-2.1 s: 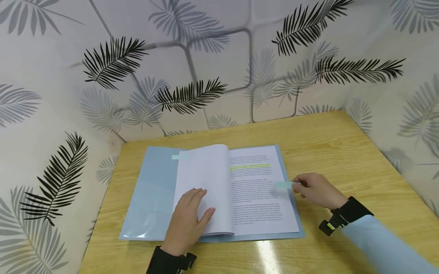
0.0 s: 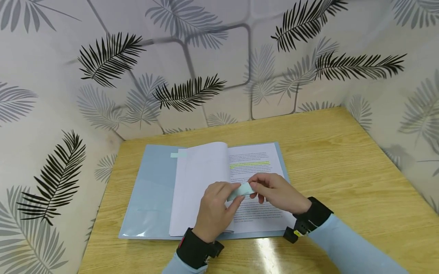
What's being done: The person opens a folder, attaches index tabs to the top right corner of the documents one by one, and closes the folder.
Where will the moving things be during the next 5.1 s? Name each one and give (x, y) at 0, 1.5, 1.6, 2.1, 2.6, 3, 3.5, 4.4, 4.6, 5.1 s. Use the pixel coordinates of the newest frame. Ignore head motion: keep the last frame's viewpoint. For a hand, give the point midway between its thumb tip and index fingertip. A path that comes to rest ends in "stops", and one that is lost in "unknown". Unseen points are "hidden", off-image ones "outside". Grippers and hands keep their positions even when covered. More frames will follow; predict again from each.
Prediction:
light blue pad of index tabs: (241, 190) (247, 183) (249, 182) (266, 172) (303, 174) (302, 179) (310, 173) (319, 175) stops
single light blue index tab: hidden (240, 189) (240, 188) (235, 191) (230, 193) (228, 194) (226, 195) (227, 195) (231, 195) (239, 196)
left hand: (242, 187) (240, 192) (240, 193) (235, 194) (229, 195) (228, 194) (225, 195) (227, 196) (232, 195) (244, 194)
right hand: (247, 183) (243, 182) (246, 180) (264, 170) (298, 173) (300, 178) (309, 176) (302, 172) (278, 181) (243, 198)

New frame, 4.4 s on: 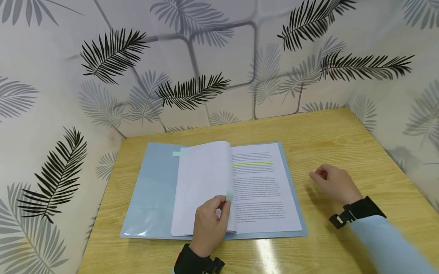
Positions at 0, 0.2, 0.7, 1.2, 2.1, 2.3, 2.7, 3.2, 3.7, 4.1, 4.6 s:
single light blue index tab: (230, 196) (234, 195) (242, 197) (241, 200) (252, 203) (255, 202) (273, 179) (262, 192) (258, 199) (273, 164) (273, 153)
left hand: (231, 196) (235, 195) (248, 195) (249, 195) (254, 198) (254, 195) (259, 203) (258, 190) (259, 192) (251, 206) (250, 209)
right hand: (306, 173) (282, 182) (247, 199) (250, 197) (253, 195) (257, 192) (270, 172) (261, 182) (258, 188) (268, 162) (269, 150)

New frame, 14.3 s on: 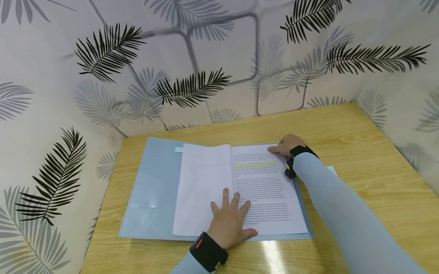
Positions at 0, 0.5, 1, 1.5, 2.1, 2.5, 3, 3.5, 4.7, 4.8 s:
right hand: (271, 150) (271, 150) (272, 150) (270, 150) (270, 150) (272, 148) (273, 149) (273, 149) (301, 186) (301, 187)

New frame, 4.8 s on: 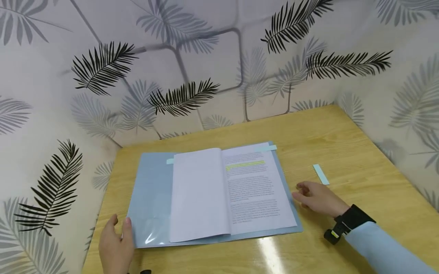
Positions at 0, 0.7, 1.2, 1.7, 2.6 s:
left hand: (131, 210) (128, 210) (130, 197) (160, 186) unknown
right hand: (289, 185) (286, 188) (283, 189) (280, 188) unknown

